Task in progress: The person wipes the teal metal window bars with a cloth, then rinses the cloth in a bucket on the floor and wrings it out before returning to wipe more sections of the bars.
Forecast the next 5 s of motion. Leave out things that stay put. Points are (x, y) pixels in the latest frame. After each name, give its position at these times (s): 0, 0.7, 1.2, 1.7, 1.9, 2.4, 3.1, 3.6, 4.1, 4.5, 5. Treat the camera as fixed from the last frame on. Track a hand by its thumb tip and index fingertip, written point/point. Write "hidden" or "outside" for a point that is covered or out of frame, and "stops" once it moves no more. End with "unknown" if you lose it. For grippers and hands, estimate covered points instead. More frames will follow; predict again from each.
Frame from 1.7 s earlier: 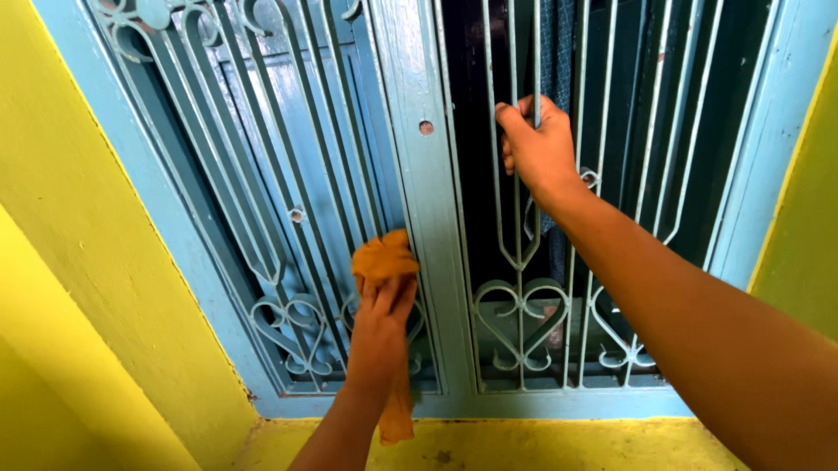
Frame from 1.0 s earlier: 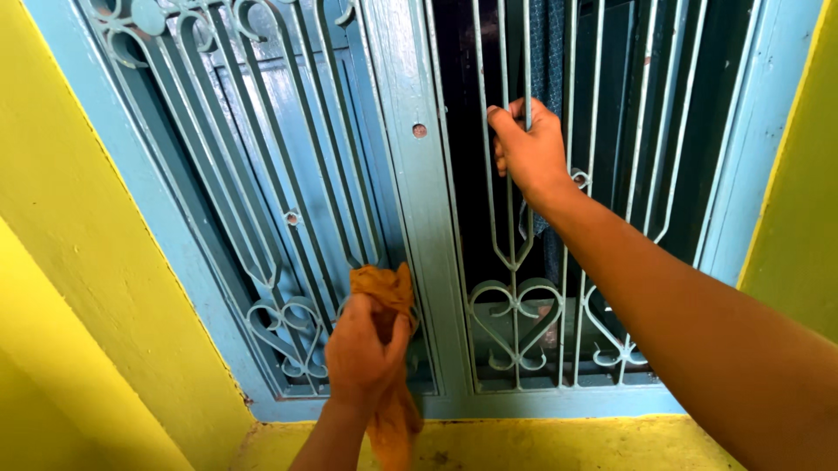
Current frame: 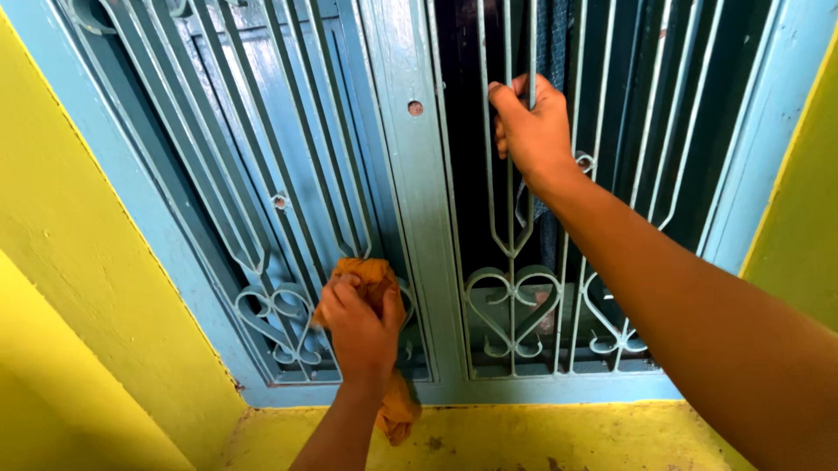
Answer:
orange cloth: (372, 290) (371, 284) (372, 294) (373, 331) (364, 331) (442, 428) outside outside outside outside outside
left hand: (385, 285)/(354, 278) (384, 285)/(342, 275) (391, 298)/(346, 283) (378, 291)/(341, 278) (374, 295)/(336, 280) (496, 426)/(477, 432) outside outside outside outside outside
right hand: (493, 86)/(506, 101) (493, 89)/(504, 103) (492, 90)/(502, 102) (489, 94)/(501, 102) (490, 94)/(501, 99) outside/(634, 433) outside outside outside outside outside

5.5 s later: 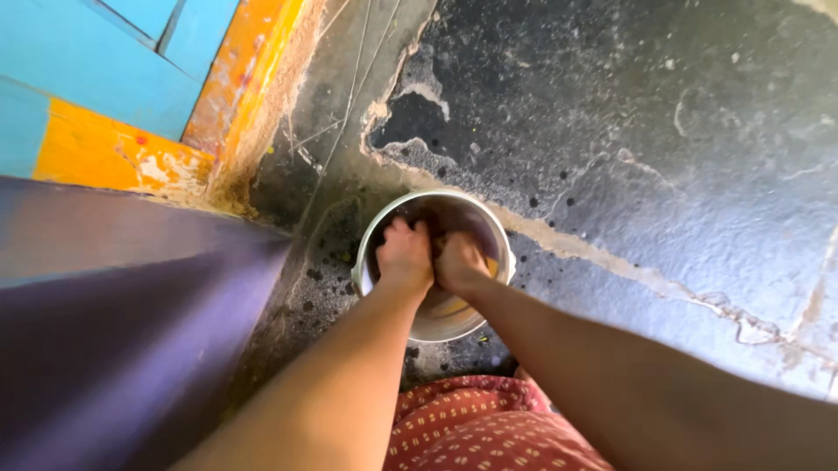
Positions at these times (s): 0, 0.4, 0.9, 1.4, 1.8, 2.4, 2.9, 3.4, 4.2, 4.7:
orange cloth: (439, 249) (437, 255) (436, 264) (434, 273) (447, 245) (443, 250) (405, 244) (422, 237) (437, 239) (435, 296)
left hand: (420, 262)/(417, 234) (432, 255)/(424, 227) (437, 220)/(415, 214) (428, 223)/(428, 232) (430, 209)/(448, 220) (437, 245)/(446, 264) (399, 220)/(404, 245) (455, 230)/(453, 240) (439, 277)/(425, 259) (468, 303)/(455, 295)
right hand: (433, 247)/(440, 237) (442, 223)/(459, 202) (440, 211)/(447, 214) (433, 241)/(410, 255) (463, 204)/(432, 219) (470, 196)/(461, 194) (407, 264)/(412, 261) (437, 260)/(424, 190) (451, 287)/(437, 247) (477, 308)/(446, 230)

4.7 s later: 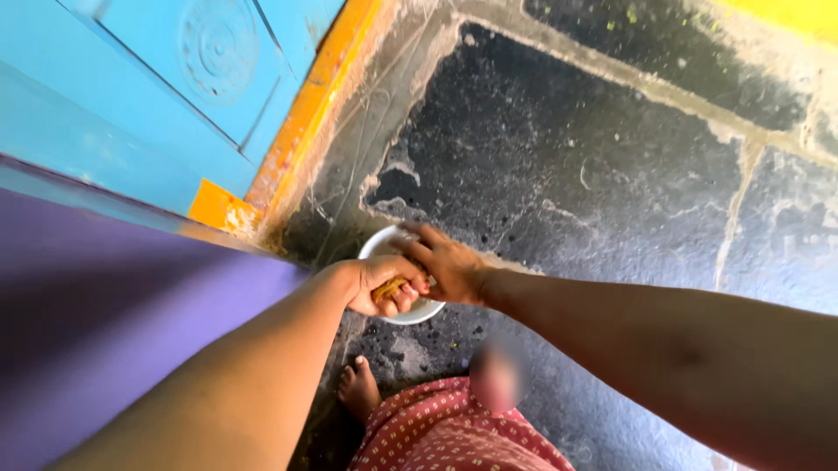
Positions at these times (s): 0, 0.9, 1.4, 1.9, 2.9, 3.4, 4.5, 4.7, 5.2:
orange cloth: (394, 287) (415, 250) (414, 261) (373, 148) outside hidden hidden hidden hidden
left hand: (419, 296)/(411, 291) (411, 271)/(406, 261) (399, 286)/(404, 263) (381, 194)/(347, 156) outside unknown
right hand: (417, 292)/(396, 242) (433, 281)/(428, 270) (433, 296)/(432, 279) (389, 185)/(382, 204) unknown

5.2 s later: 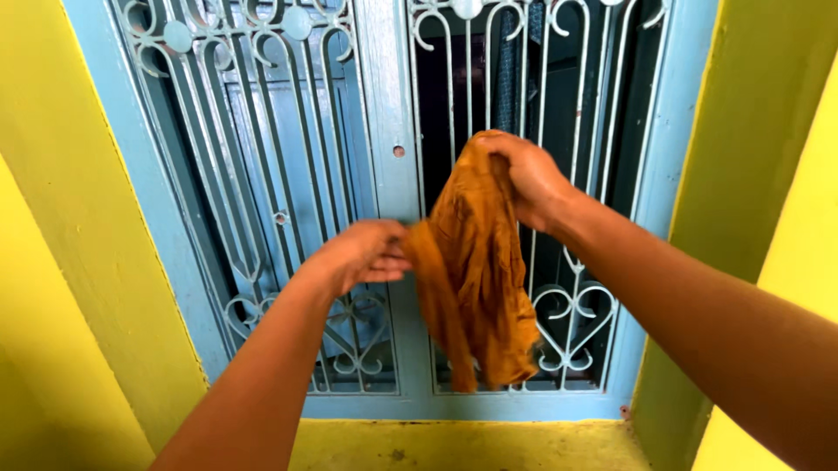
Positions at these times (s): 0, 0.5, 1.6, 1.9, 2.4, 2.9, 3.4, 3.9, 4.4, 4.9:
orange cloth: (478, 268) (438, 286) (460, 289) (459, 287) (453, 296) (444, 329) (449, 310) (430, 295) (435, 270) (451, 279)
left hand: (398, 222)/(402, 236) (336, 210)/(365, 229) (336, 241)/(337, 241) (335, 250)/(338, 238) (283, 213)/(278, 205) (299, 223)/(282, 234) (453, 181)/(448, 194) (386, 188)/(399, 175) (344, 223)/(352, 225) (340, 229)/(355, 226)
right hand: (487, 140)/(469, 145) (519, 180)/(517, 199) (579, 154)/(561, 167) (596, 152)/(574, 164) (655, 131)/(636, 138) (618, 159)/(602, 179) (476, 180)/(462, 194) (479, 295)/(478, 293) (528, 189)/(514, 198) (532, 174)/(522, 184)

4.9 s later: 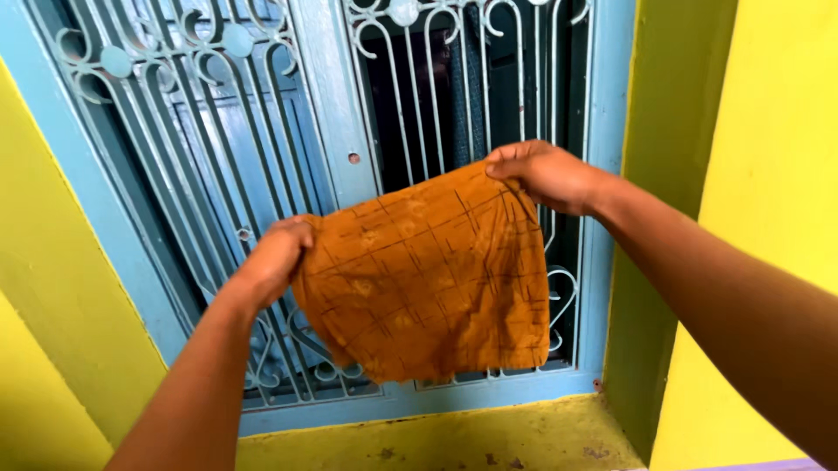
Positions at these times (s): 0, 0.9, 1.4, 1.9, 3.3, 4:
orange cloth: (426, 277) (419, 299) (400, 286) (408, 292) (428, 305) (451, 240)
left hand: (312, 240)/(327, 236) (329, 273)/(338, 244) (306, 270)/(277, 257) (354, 294)/(342, 288) (408, 241)/(415, 243) (417, 204)/(417, 204)
right hand: (491, 169)/(483, 180) (477, 234)/(459, 242) (481, 222)/(471, 222) (489, 175)/(493, 180) (429, 261)/(431, 255) (460, 210)/(444, 208)

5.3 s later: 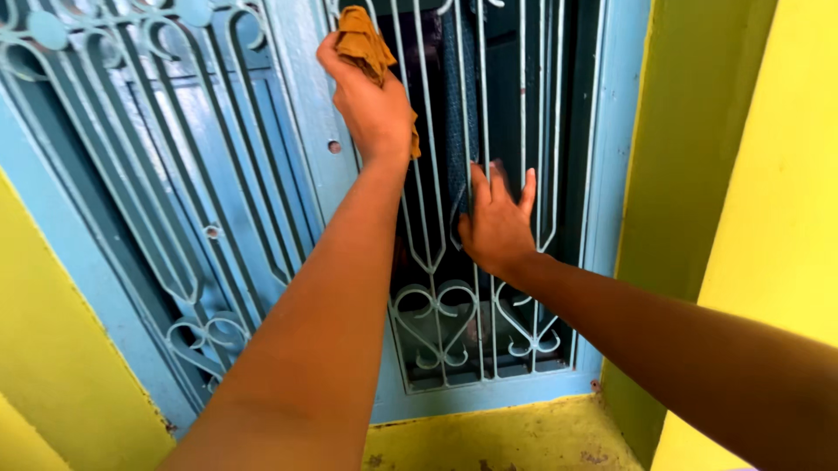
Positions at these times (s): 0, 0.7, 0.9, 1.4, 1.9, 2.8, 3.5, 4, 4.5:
orange cloth: (371, 59) (379, 100) (382, 84) (412, 252) (415, 286) (357, 40) (377, 130) (319, 78) (311, 71)
left hand: (380, 69)/(339, 37) (395, 89)/(362, 65) (392, 81)/(372, 62) (422, 250)/(407, 231) (428, 291)/(409, 267) (362, 69)/outside (362, 142)/(358, 80) (350, 106)/(357, 25) (359, 90)/(329, 1)

